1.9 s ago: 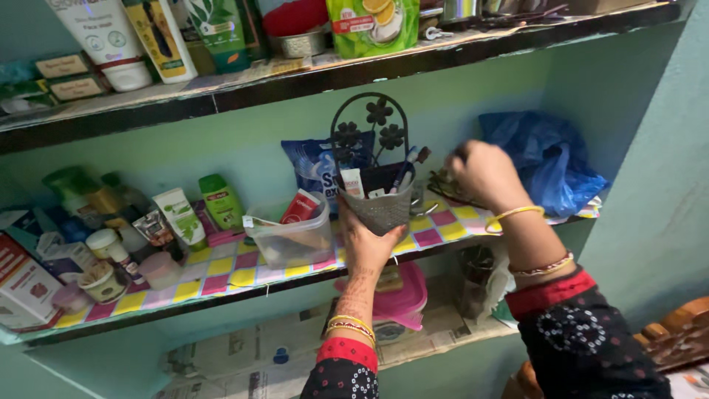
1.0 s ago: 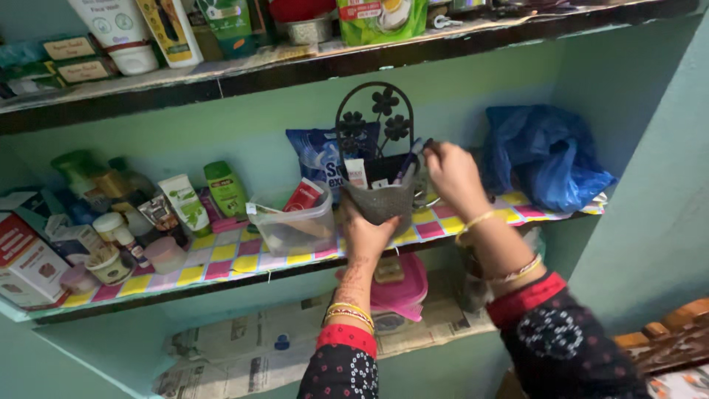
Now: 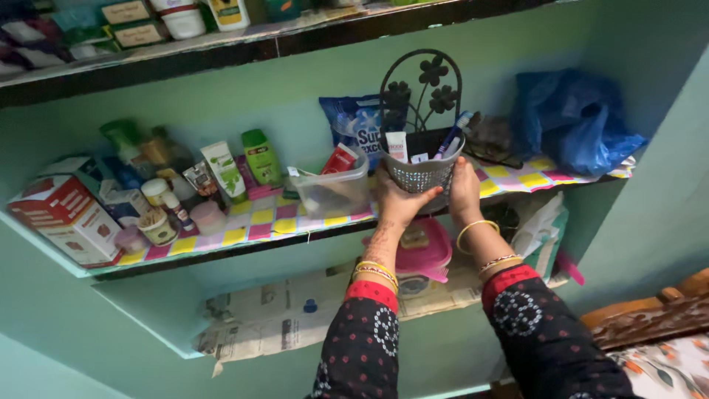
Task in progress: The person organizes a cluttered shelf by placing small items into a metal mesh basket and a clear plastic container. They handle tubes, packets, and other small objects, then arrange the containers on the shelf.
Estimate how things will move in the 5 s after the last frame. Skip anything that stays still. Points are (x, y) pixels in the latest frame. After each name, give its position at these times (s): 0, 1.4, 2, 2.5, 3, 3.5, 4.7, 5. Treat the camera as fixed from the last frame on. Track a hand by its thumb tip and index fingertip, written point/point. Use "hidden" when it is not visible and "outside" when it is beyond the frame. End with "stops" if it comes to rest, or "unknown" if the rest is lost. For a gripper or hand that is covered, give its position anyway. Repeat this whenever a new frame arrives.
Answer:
dark mesh basket with flower handle: (421, 165) (318, 328) (229, 305) (212, 290) stops
clear plastic container: (332, 186) (332, 186) (332, 186) (332, 186) (332, 186) (332, 186) (353, 190) (350, 189)
small flat white packet: (300, 173) (300, 173) (300, 173) (300, 173) (300, 173) (300, 173) (320, 183) (331, 174)
left hand: (440, 191)/(386, 157) (303, 353)/(308, 338) (215, 314)/(219, 304) (183, 293)/(192, 289) (202, 302)/(209, 313) (296, 205)/(251, 181) (361, 214)/(299, 186) (361, 211)/(302, 184)
right hand: (462, 158)/(453, 167) (326, 327)/(335, 311) (360, 187)/(367, 169) (363, 193)/(367, 182) (358, 191)/(361, 179) (360, 190)/(367, 172) (334, 193)/(336, 156) (333, 187)/(352, 176)

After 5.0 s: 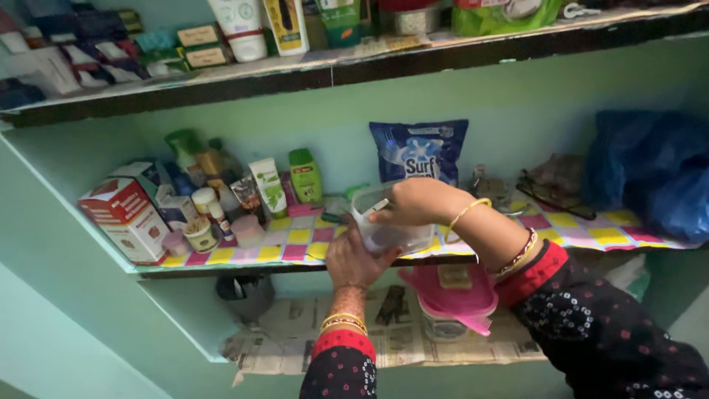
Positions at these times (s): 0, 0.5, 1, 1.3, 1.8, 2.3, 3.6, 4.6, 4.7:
red tube with white cap: hidden (390, 176) (464, 204) (456, 217) (454, 223) (469, 221) stops
small flat white packet: (376, 207) (411, 150) (485, 211) (453, 242) (448, 245) stops
bunch of small metal clippers and tools: hidden hidden (401, 246) (404, 239) (391, 230) stops
left hand: (401, 249)/(345, 213) (402, 253)/(347, 215) (403, 257)/(349, 218) (395, 251)/(357, 215) (383, 254)/(359, 211) (370, 246)/(357, 207) (373, 249)/(358, 207) (376, 242)/(357, 205) (375, 241)/(356, 205)
right hand: (376, 223)/(397, 212) (428, 168)/(419, 168) (497, 221)/(494, 204) (468, 243)/(457, 221) (468, 239)/(458, 218) (415, 239)/(401, 231) (386, 237)/(384, 229) (455, 231)/(448, 213) (452, 233)/(448, 210)

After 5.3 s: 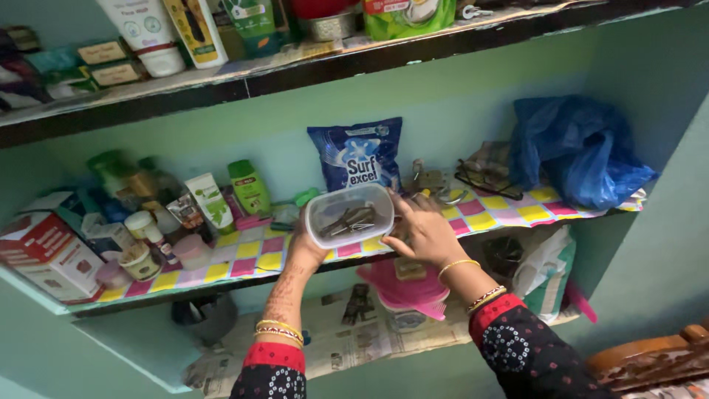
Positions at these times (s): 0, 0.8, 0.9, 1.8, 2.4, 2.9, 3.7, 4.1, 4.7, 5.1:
clear plastic container: (350, 216) (353, 226) (349, 222) (355, 223) (366, 222) (360, 220) (357, 219) (355, 219) (314, 220) (325, 220)
left hand: (339, 231)/(318, 201) (337, 234)/(338, 222) (372, 232)/(379, 218) (370, 218)/(368, 215) (375, 211)/(385, 201) (320, 198)/(311, 195) (333, 236)/(312, 203) (334, 233)/(313, 208) (344, 237)/(289, 220) (362, 235)/(306, 218)
right hand: (385, 238)/(392, 190) (394, 240)/(391, 221) (394, 240)/(389, 220) (397, 241)/(393, 220) (400, 238)/(398, 215) (397, 236)/(398, 212) stops

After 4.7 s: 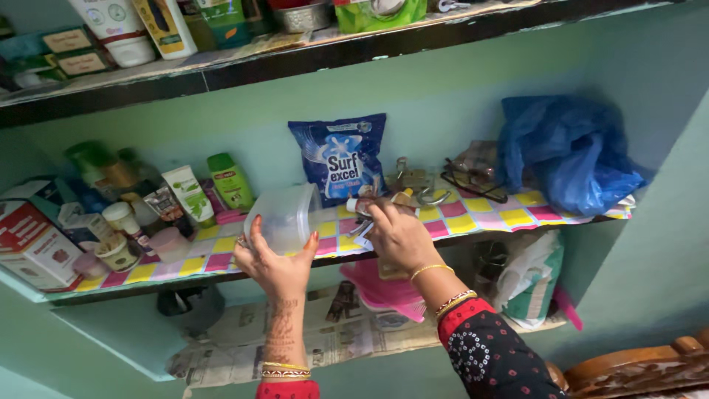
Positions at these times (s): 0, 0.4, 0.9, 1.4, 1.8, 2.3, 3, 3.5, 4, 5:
clear plastic container: (284, 218) (293, 219) (313, 213) (303, 212) (295, 213) (289, 221) (400, 254) (339, 194) (337, 189) (330, 186)
red tube with white cap: (383, 206) (383, 206) (383, 206) (383, 206) (383, 206) (383, 206) (383, 206) hidden hidden (362, 207)
left hand: (315, 236)/(257, 218) (332, 234)/(271, 217) (359, 236)/(315, 208) (348, 235)/(316, 210) (340, 236)/(306, 216) (336, 247)/(271, 245) (350, 277)/(354, 226) (297, 210)/(308, 180) (297, 207)/(302, 180) (294, 205)/(290, 183)
right hand: (375, 233)/(370, 206) (372, 235)/(370, 207) (376, 240)/(373, 211) (373, 239)/(372, 215) (373, 239)/(372, 219) (375, 239)/(376, 219) (376, 245)/(376, 224) (371, 235)/(373, 219) (378, 223)/(372, 209) (370, 233)/(357, 222)

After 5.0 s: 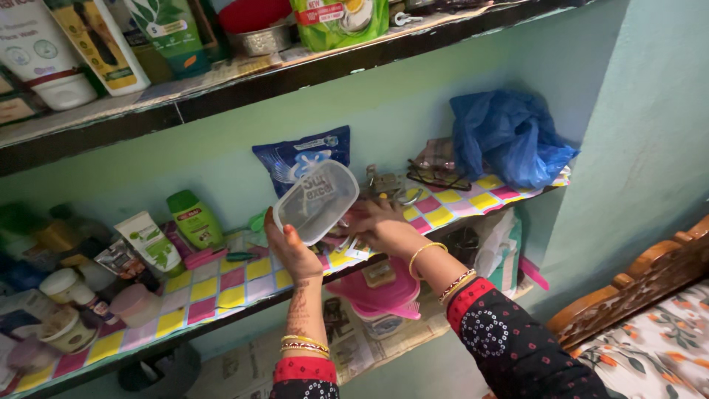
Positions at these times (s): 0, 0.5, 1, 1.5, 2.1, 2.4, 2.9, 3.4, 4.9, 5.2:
clear plastic container: (317, 202) (318, 203) (334, 209) (337, 211) (337, 212) (337, 212) (339, 212) (352, 207) (357, 204) (357, 203)
left hand: (287, 228)/(272, 206) (295, 226)/(269, 210) (337, 228)/(289, 205) (332, 227)/(288, 205) (325, 227)/(288, 206) (315, 228)/(287, 204) (328, 238)/(321, 214) (323, 201)/(337, 179) (312, 191)/(311, 186) (293, 238)/(297, 234)
right hand: (360, 242)/(346, 234) (376, 215)/(367, 204) (375, 218)/(364, 203) (374, 227)/(357, 202) (373, 230)/(368, 200) (366, 232)/(366, 205) (369, 229)/(370, 213) (380, 226)/(380, 207) (390, 212)/(396, 194) (390, 212)/(394, 194)

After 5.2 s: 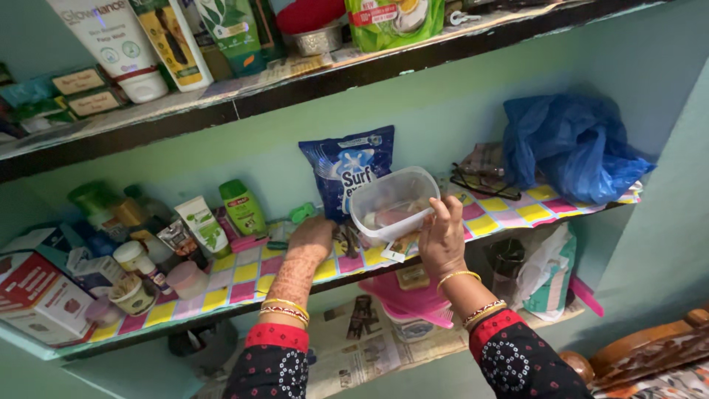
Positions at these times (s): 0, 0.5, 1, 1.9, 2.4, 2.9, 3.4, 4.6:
left hand: (329, 232)/(334, 229) (331, 239)/(331, 237) (374, 195)/(370, 180) (342, 247)/(342, 239) (333, 245)/(331, 242) (357, 184)/(356, 178) (332, 198)/(331, 192) (327, 249)/(329, 245)

